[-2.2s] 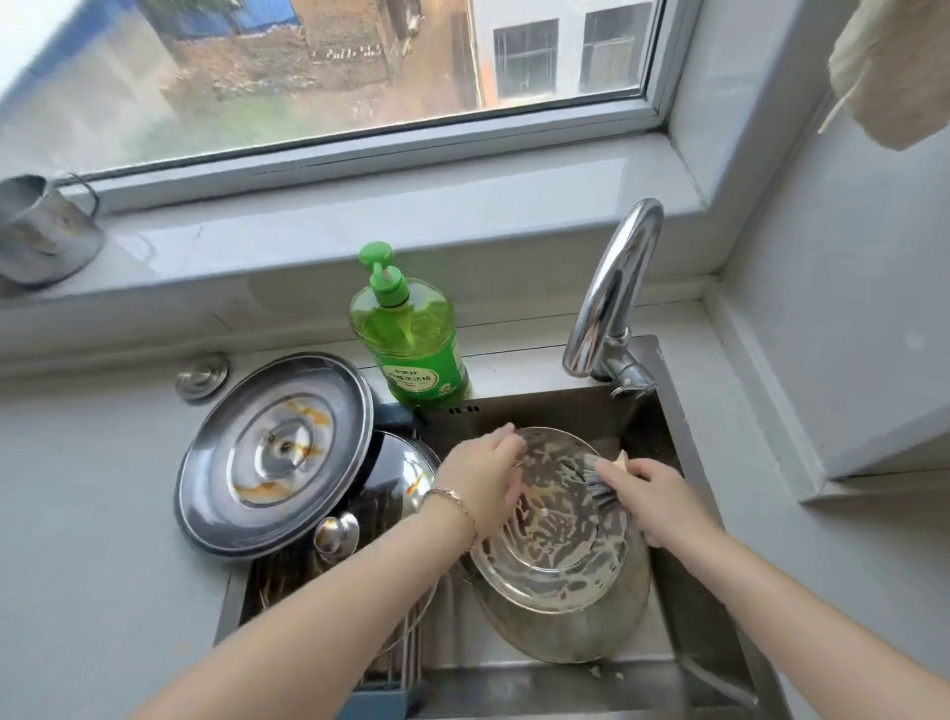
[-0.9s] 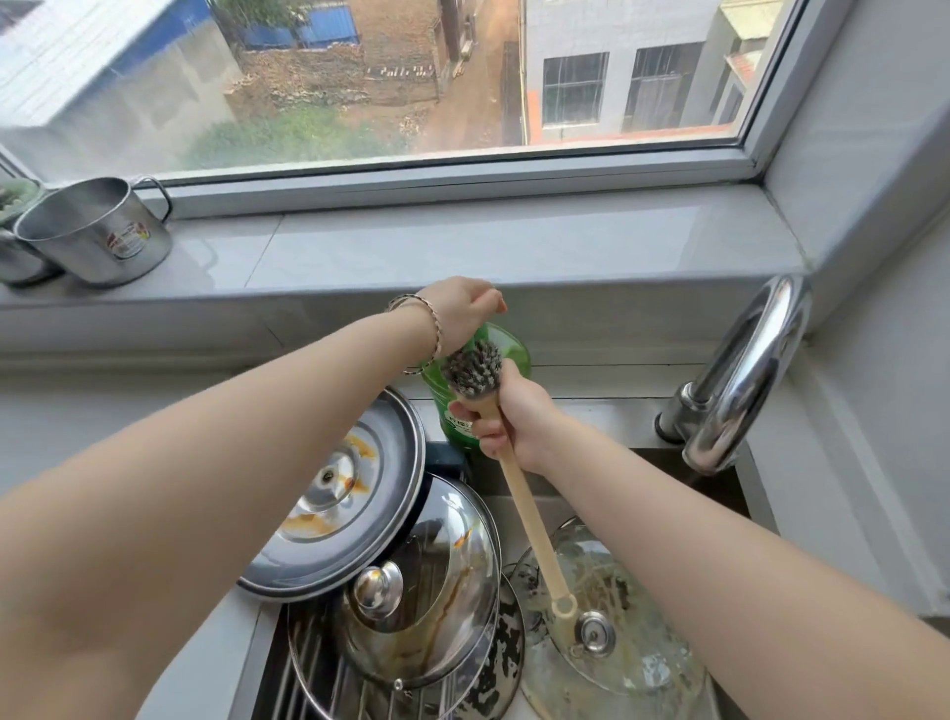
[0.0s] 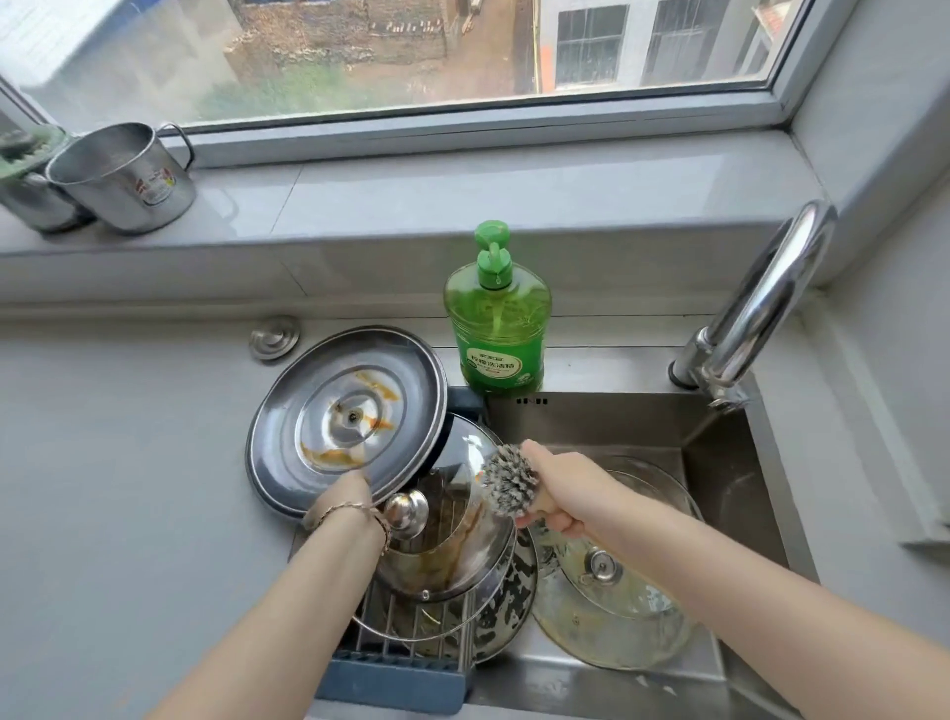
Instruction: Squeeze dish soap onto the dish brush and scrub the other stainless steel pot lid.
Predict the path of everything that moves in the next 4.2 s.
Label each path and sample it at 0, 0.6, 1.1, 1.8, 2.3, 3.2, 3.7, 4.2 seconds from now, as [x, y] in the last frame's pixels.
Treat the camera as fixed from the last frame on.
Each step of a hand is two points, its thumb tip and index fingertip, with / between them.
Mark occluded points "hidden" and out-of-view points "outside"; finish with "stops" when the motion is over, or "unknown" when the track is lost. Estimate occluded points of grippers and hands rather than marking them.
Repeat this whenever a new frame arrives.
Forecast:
wooden-handled dish brush: [514, 482] [626, 559] [644, 563] [622, 630] [713, 599] [703, 563] [646, 614] [711, 559]
stainless steel pot lid with black knob: [347, 420] [335, 419] [397, 537] [648, 625] [632, 596] [696, 664] [688, 665] [701, 681]
left hand: [366, 477]/[340, 499] [350, 474]/[351, 467] [384, 637]/[376, 634] [571, 700]/[587, 652] [579, 697]/[573, 613] [581, 717]/[607, 681] outside/[608, 656] outside/[611, 668]
right hand: [522, 441]/[510, 492] [636, 517]/[620, 570] [646, 535]/[644, 575] [612, 649]/[607, 575] [698, 603]/[698, 570] [683, 567]/[689, 518] [630, 642]/[637, 555] [690, 569]/[710, 513]

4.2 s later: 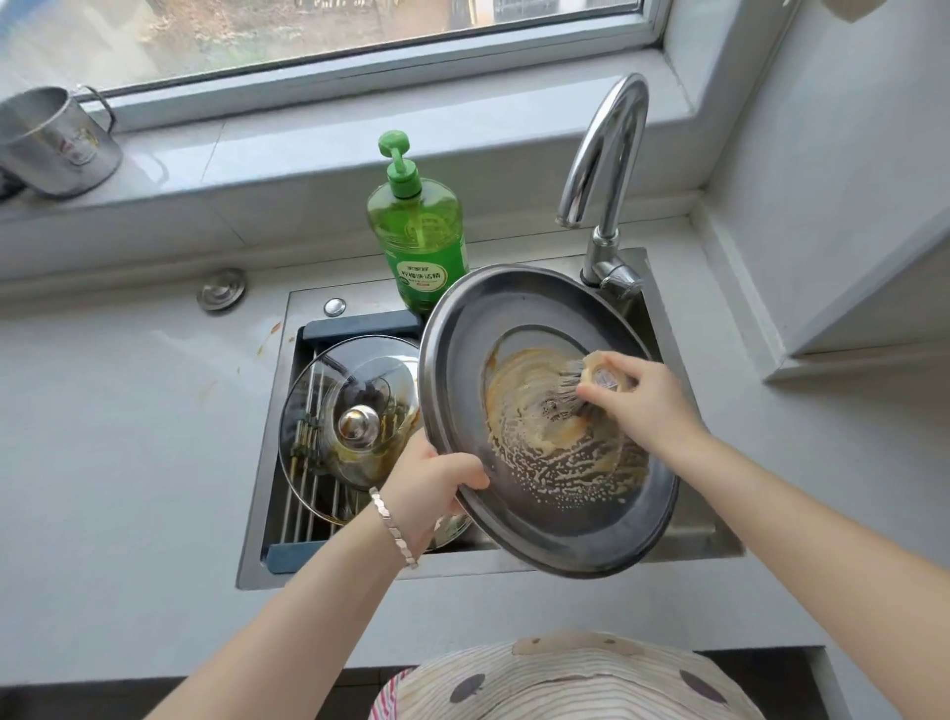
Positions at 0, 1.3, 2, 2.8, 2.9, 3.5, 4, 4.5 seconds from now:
wooden-handled dish brush: [588, 380] [529, 351] [479, 401] [501, 424] [516, 458] [474, 436] [539, 453] [522, 440]
stainless steel pot lid with black knob: [548, 419] [576, 458] [575, 428] [537, 391] [521, 379] [501, 369] [453, 367] [474, 365]
left hand: [487, 483]/[503, 449] [506, 505]/[519, 470] [504, 495]/[522, 448] [476, 466]/[498, 420] [466, 459]/[471, 427] [420, 383]/[450, 403] [384, 396]/[398, 402] [421, 408]/[414, 398]
right hand: [569, 385]/[589, 350] [510, 365]/[533, 317] [467, 424]/[470, 362] [489, 445]/[482, 381] [498, 486]/[486, 420] [454, 466]/[451, 401] [517, 478]/[510, 418] [505, 459]/[500, 404]

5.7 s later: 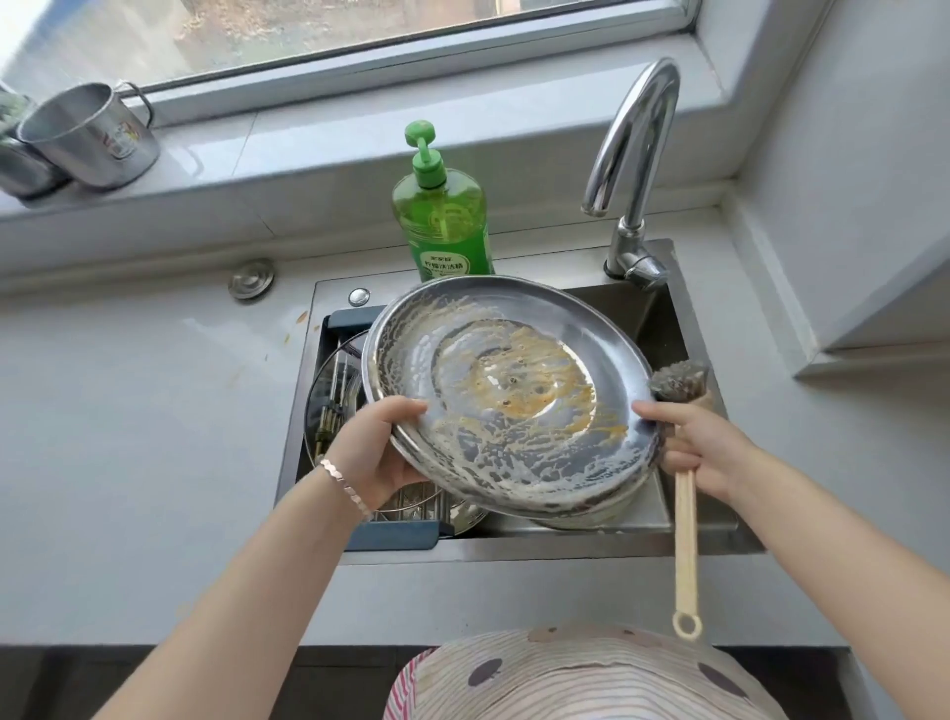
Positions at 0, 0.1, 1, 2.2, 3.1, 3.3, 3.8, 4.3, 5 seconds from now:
wooden-handled dish brush: [684, 490] [671, 487] [585, 461] [619, 443] [654, 394] [624, 423] [613, 399] [632, 301] [652, 282]
stainless steel pot lid with black knob: [512, 395] [507, 385] [524, 390] [515, 350] [528, 384] [523, 381] [537, 403] [573, 435] [506, 394]
left hand: [429, 411]/[432, 418] [419, 373]/[437, 381] [492, 467]/[484, 446] [485, 440]/[466, 398] [478, 467]/[465, 413] [474, 467]/[465, 416] [480, 480]/[484, 422] [500, 508]/[509, 445] [459, 351]/[460, 390]
right hand: [627, 408]/[647, 420] [622, 420]/[633, 423] [540, 441]/[524, 402] [592, 442]/[582, 415] [643, 404]/[640, 380] [615, 433]/[608, 404] [611, 408]/[604, 377] [635, 314]/[640, 279] [644, 278]/[658, 238]

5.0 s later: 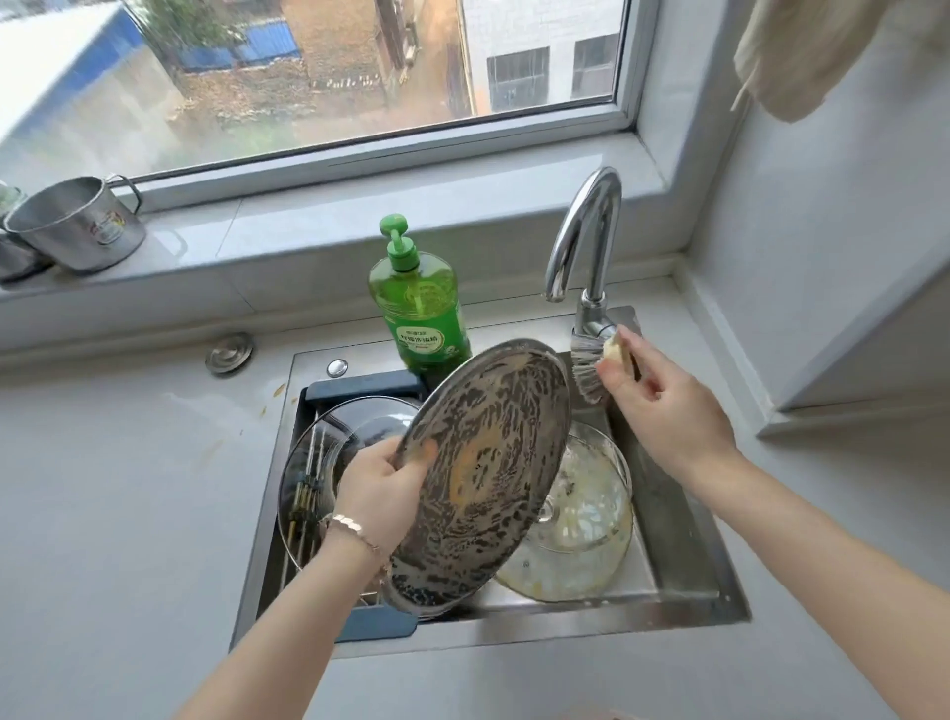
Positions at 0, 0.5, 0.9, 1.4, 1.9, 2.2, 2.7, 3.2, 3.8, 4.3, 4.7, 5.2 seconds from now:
wooden-handled dish brush: [609, 361] [585, 373] [618, 380] [734, 445] [607, 362] [618, 360] [555, 412] [590, 372] [592, 418] [639, 365] [720, 386] [690, 443]
stainless steel pot lid with black knob: [478, 472] [506, 482] [511, 495] [512, 478] [512, 486] [515, 480] [515, 468] [514, 491] [531, 481] [525, 478] [551, 452] [595, 455]
left hand: [431, 432]/[434, 470] [453, 462]/[476, 488] [443, 466]/[440, 482] [485, 438]/[455, 473] [478, 454]/[436, 491] [478, 444]/[435, 485] [502, 436]/[490, 461] [485, 454]/[450, 490] [512, 454]/[504, 475] [487, 456]/[477, 486] [439, 445]/[419, 470] [498, 464]/[498, 455]
right hand: [600, 359]/[612, 320] [558, 373]/[575, 375] [587, 387]/[598, 375] [548, 380]/[564, 365] [589, 358]/[596, 371] [590, 351]/[590, 349] [512, 405]/[528, 381] [563, 357]/[572, 361] [550, 404]/[563, 394] [606, 356]/[611, 360] [677, 370]/[695, 364] [649, 425]/[662, 402]

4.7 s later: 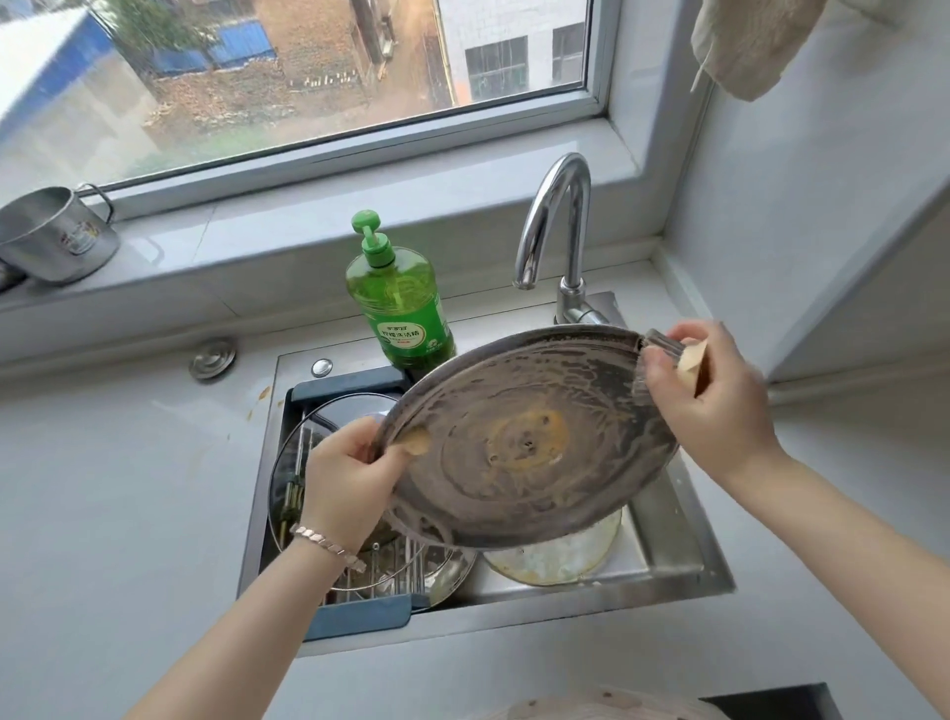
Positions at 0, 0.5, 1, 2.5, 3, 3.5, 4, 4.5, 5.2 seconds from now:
wooden-handled dish brush: [687, 364] [658, 421] [674, 434] [479, 445] [461, 474] [469, 519] [476, 452] [489, 473] [463, 437]
stainless steel pot lid with black knob: [527, 438] [570, 439] [508, 441] [461, 425] [430, 400] [422, 447] [441, 466] [439, 466] [439, 488]
left hand: [419, 437]/[400, 463] [479, 453]/[479, 444] [455, 439]/[454, 428] [396, 378]/[417, 388] [341, 367]/[357, 370] [342, 413]/[372, 469] [351, 438]/[378, 477] [363, 425]/[378, 481] [389, 416]/[374, 475]
right hand: [645, 350]/[663, 344] [618, 405]/[631, 383] [631, 437]/[642, 408] [434, 441]/[435, 391] [420, 489]/[402, 445] [423, 532]/[412, 494] [465, 447]/[471, 456] [476, 459]/[484, 477] [453, 424]/[468, 442]

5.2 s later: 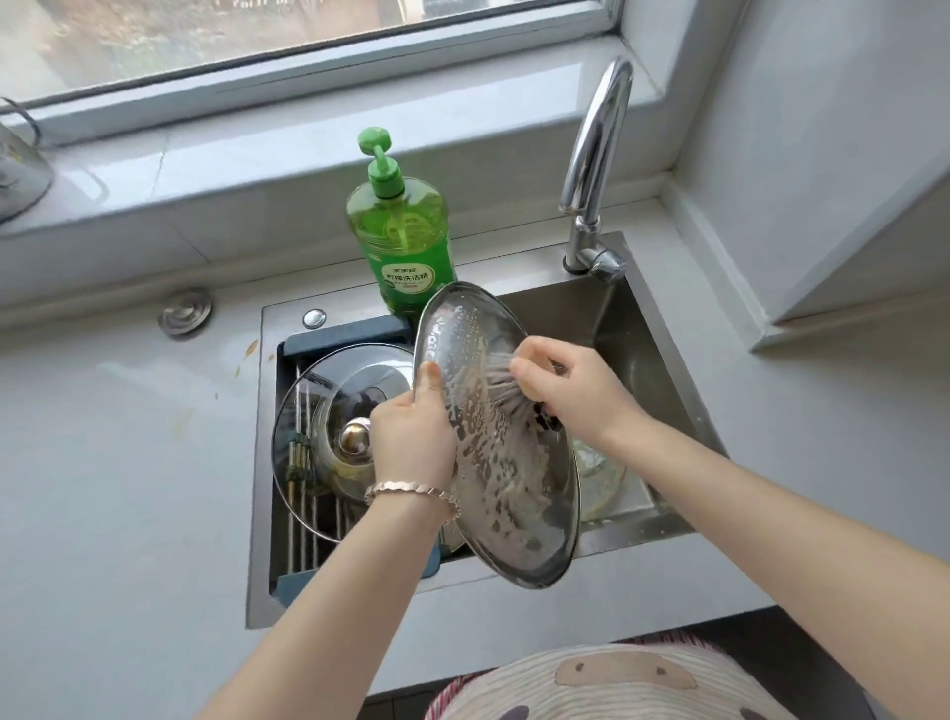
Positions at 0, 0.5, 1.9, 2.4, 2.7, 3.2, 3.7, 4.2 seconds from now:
wooden-handled dish brush: [512, 379] [578, 348] [583, 387] [578, 400] [576, 379] [640, 453] [621, 431] [620, 352]
stainless steel pot lid with black knob: [496, 432] [559, 406] [536, 416] [534, 410] [532, 406] [515, 400] [532, 399] [537, 401]
left hand: [432, 358]/[427, 421] [503, 341]/[505, 409] [468, 355]/[482, 422] [489, 365]/[495, 433] [474, 367]/[487, 432] [457, 368]/[477, 427] [515, 431]/[524, 426] [454, 321]/[460, 380]
right hand: [503, 365]/[516, 384] [579, 327]/[589, 353] [574, 355]/[579, 375] [563, 358]/[585, 372] [569, 365]/[590, 389] [561, 364]/[576, 388] [556, 375]/[572, 370] [586, 357]/[608, 335]

